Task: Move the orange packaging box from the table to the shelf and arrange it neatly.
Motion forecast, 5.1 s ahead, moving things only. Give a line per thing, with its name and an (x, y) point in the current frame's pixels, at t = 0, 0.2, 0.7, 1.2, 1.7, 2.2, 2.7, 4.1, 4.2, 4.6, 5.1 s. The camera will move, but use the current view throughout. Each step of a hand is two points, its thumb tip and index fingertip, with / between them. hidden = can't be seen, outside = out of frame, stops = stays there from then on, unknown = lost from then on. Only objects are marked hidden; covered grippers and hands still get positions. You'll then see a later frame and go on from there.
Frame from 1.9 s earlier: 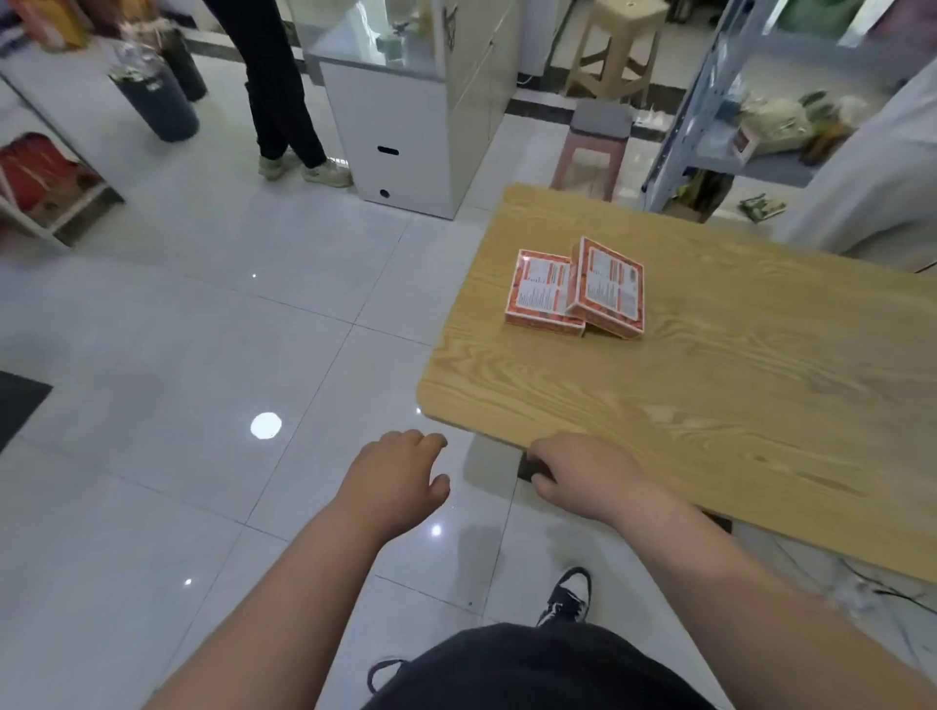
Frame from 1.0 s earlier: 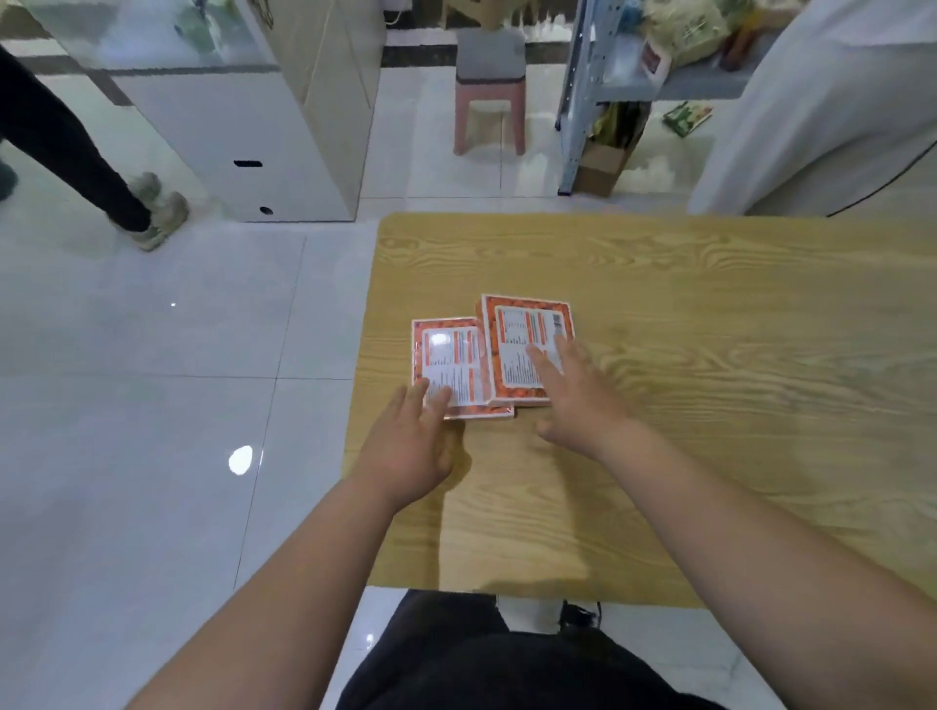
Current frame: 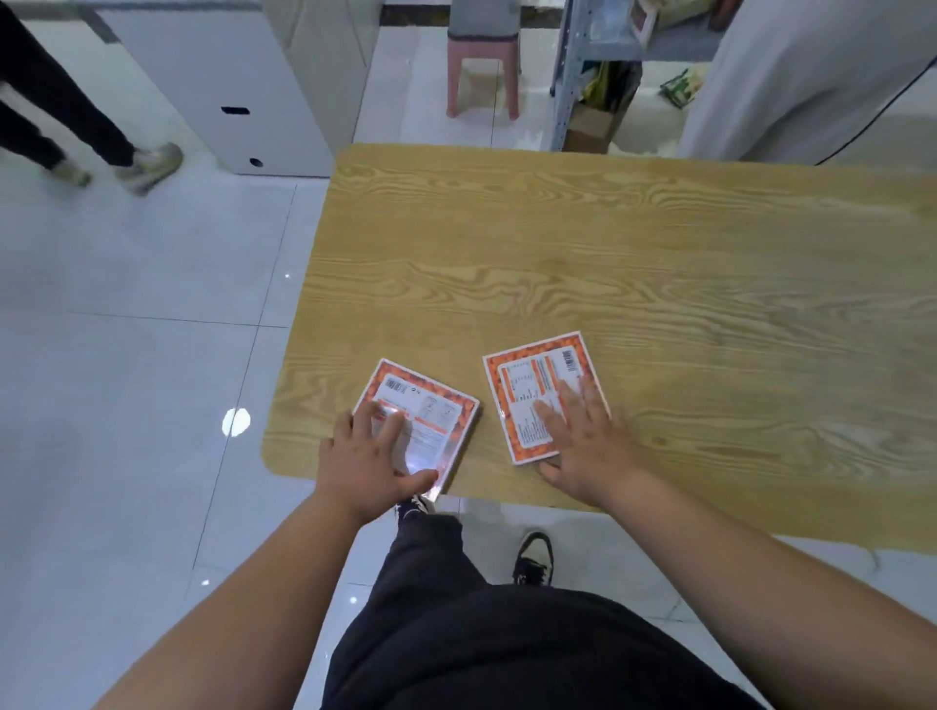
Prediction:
orange NFC juice box: (417, 425) (451, 474) (467, 474) (348, 501) outside outside outside hidden hidden hidden hidden
orange NFC juice box: (545, 395) (567, 428) (589, 446) (447, 442) (89, 581) outside outside hidden hidden hidden hidden
left hand: (433, 475)/(399, 419) (476, 555)/(437, 473) (437, 543)/(449, 478) (265, 527)/(252, 510) outside outside unknown
right hand: (534, 461)/(541, 406) (553, 519)/(564, 436) (589, 528)/(593, 486) (466, 452)/(465, 429) outside/(0, 543) outside unknown

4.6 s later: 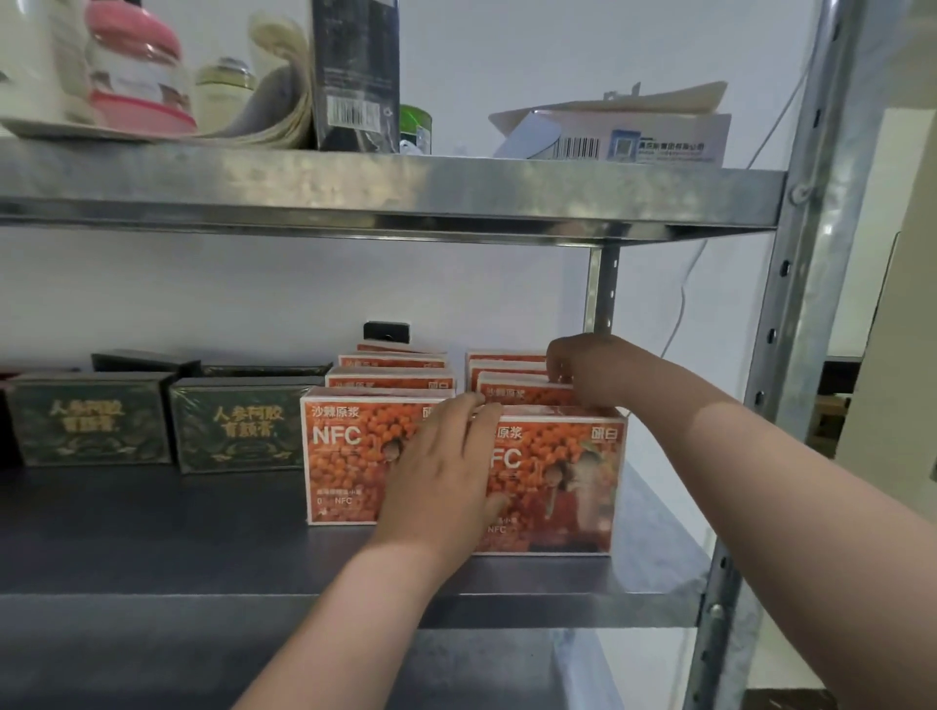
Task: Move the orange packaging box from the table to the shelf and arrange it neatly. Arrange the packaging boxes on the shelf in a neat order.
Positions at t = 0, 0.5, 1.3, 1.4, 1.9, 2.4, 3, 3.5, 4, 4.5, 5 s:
orange NFC juice box: (545, 485) (542, 469) (547, 463) (555, 458) (555, 458) (555, 458) hidden hidden hidden hidden hidden
left hand: (513, 491)/(496, 398) (516, 486)/(500, 399) (406, 504)/(389, 467) (370, 545)/(361, 525) (71, 560)/(100, 532) outside outside outside outside outside outside
right hand: (579, 382)/(557, 379) (535, 375)/(538, 380) (518, 461)/(512, 419) (470, 528)/(454, 496) (164, 566)/(169, 544) outside outside outside outside outside outside

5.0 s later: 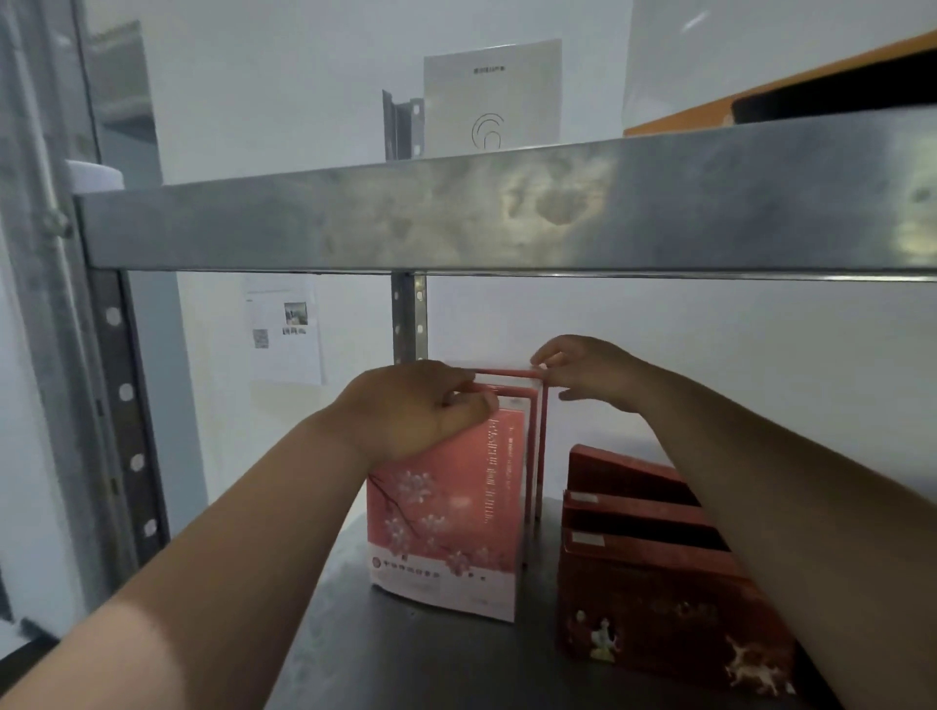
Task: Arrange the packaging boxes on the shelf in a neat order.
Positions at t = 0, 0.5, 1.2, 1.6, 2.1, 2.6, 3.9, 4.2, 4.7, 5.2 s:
pink blossom box: (447, 505) (445, 504) (448, 502) (453, 506) (454, 503) (452, 504) (431, 471) stops
pink blossom box: (527, 447) (504, 394) (483, 385) (486, 386) (488, 385) (490, 384) (479, 395) stops
pink blossom box: (539, 425) (512, 373) (494, 373) stops
red deer box: (627, 474) (627, 474) (627, 474) (627, 474) (627, 474) (627, 474) (627, 474) (627, 474) (645, 482) (643, 480)
left hand: (497, 392)/(476, 400) (490, 398)/(464, 410) (443, 448)/(432, 382) (434, 447)/(427, 385) (438, 446)/(426, 382) (438, 448)/(426, 383) (584, 447)/(609, 400) (692, 464)/(704, 438) (624, 463)/(657, 465) (625, 462)/(648, 461)
right hand: (533, 375)/(532, 365) (537, 372)/(534, 364) (528, 399)/(521, 379) (531, 394)/(521, 379) (531, 381)/(520, 378) (534, 381)/(522, 376) (699, 453)/(663, 439) (830, 486)/(794, 468) (840, 517)/(790, 489) (825, 502)/(776, 477)

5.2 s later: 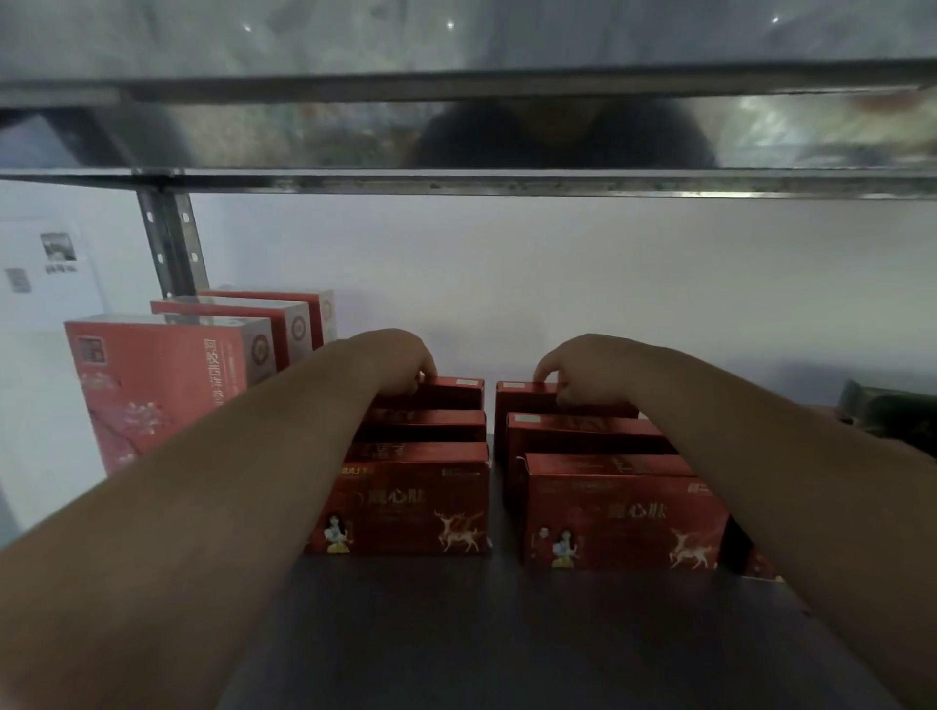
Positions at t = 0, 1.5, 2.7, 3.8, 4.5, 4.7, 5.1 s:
red deer box: (398, 501) (398, 501) (395, 504) (383, 476) stops
red deer box: (417, 426) (411, 420) (402, 407) stops
red deer box: (625, 512) (625, 512) (621, 521) (593, 485) stops
red deer box: (589, 435) (582, 429) (574, 416) stops
left hand: (407, 380)/(434, 377) (398, 429)/(421, 399) (443, 432)/(448, 398) (423, 482)/(431, 410) stops
right hand: (562, 395)/(534, 380) (556, 431)/(541, 406) (535, 463)/(534, 415) (536, 489)/(533, 428) (529, 483)/(527, 421) (530, 483)/(528, 421) (533, 491)/(535, 421)

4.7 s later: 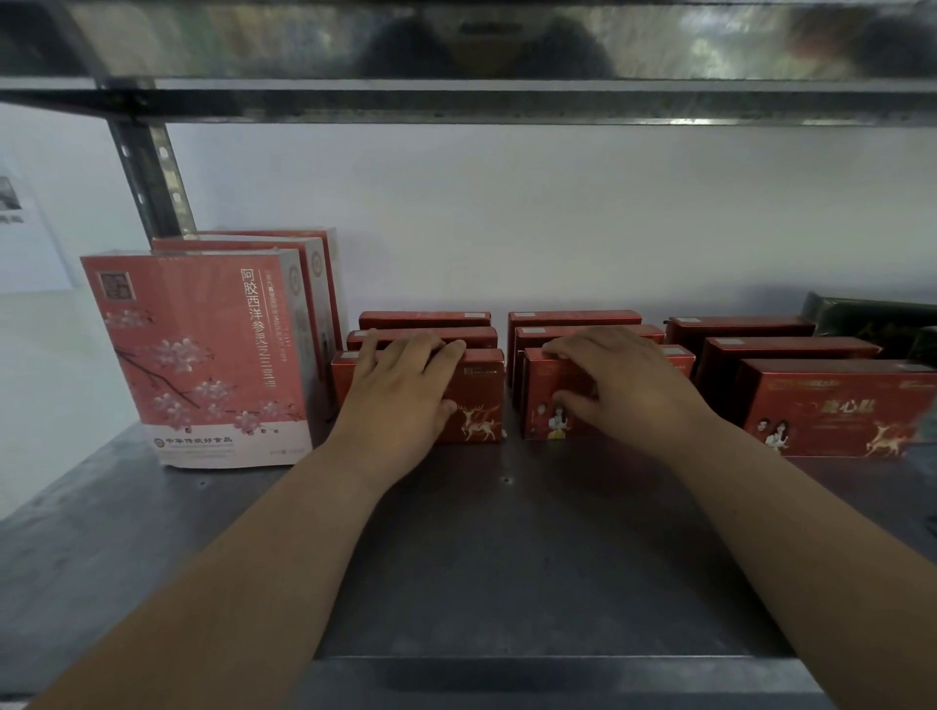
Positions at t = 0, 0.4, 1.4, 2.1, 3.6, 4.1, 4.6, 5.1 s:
red deer box: (420, 397) (418, 395) (400, 398) stops
red deer box: (834, 408) (834, 408) (834, 408) (834, 408) (834, 408) (834, 408) (802, 399) (783, 397)
red deer box: (789, 348) (789, 348) (789, 348) (789, 348) (745, 345) (772, 344) (768, 337) (768, 337)
red deer box: (739, 326) (739, 326) (739, 326) (720, 324) stops
left hand: (455, 400)/(458, 333) (454, 401)/(456, 335) (740, 512)/(716, 462) (741, 512)/(713, 462) (728, 507)/(715, 459) (736, 509)/(718, 461) (659, 405)/(651, 342) (648, 404)/(644, 337)
right hand: (555, 395)/(547, 341) (558, 401)/(554, 341) (736, 307)/(708, 294) (721, 331)/(696, 319) (732, 345)/(703, 320) (752, 330)/(731, 318) (730, 400)/(712, 334) (736, 394)/(726, 333)

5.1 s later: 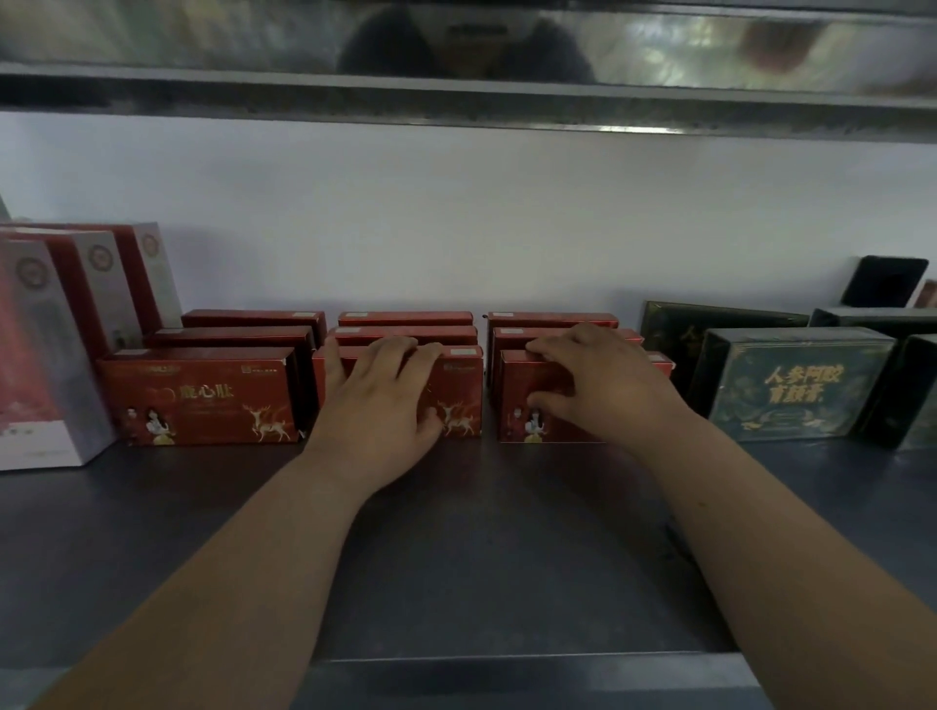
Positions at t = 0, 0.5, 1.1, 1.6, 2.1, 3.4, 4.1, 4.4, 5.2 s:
dark green box with gold lettering: (794, 385) (794, 385) (794, 385) (794, 385) (794, 385) (794, 385) (794, 385) (792, 382) (753, 384)
dark green box with gold lettering: (911, 392) (911, 392) (911, 392) (911, 392) (911, 392) (911, 392) (911, 392) (931, 397) (883, 385)
dark green box with gold lettering: (703, 322) (703, 322) (703, 322) (703, 322) (703, 322) (702, 320) (759, 311) stops
dark green box with gold lettering: (874, 319) (874, 319) (874, 319) (874, 319) (874, 319) (842, 322) (926, 313) stops
left hand: (435, 404)/(435, 336) (435, 406)/(436, 340) (520, 477)/(513, 477) (750, 543)/(694, 477) (833, 335)/(846, 322) (693, 312)/(688, 297) (760, 280)/(739, 247) (879, 366)/(841, 321) (804, 390)/(806, 320)
right hand: (528, 394)/(531, 334) (525, 390)/(532, 333) (604, 486)/(586, 464) (811, 525)/(760, 482) (918, 351)/(878, 349) (832, 329)/(818, 310) (854, 294)/(826, 268) outside/(901, 332) (889, 394)/(885, 320)

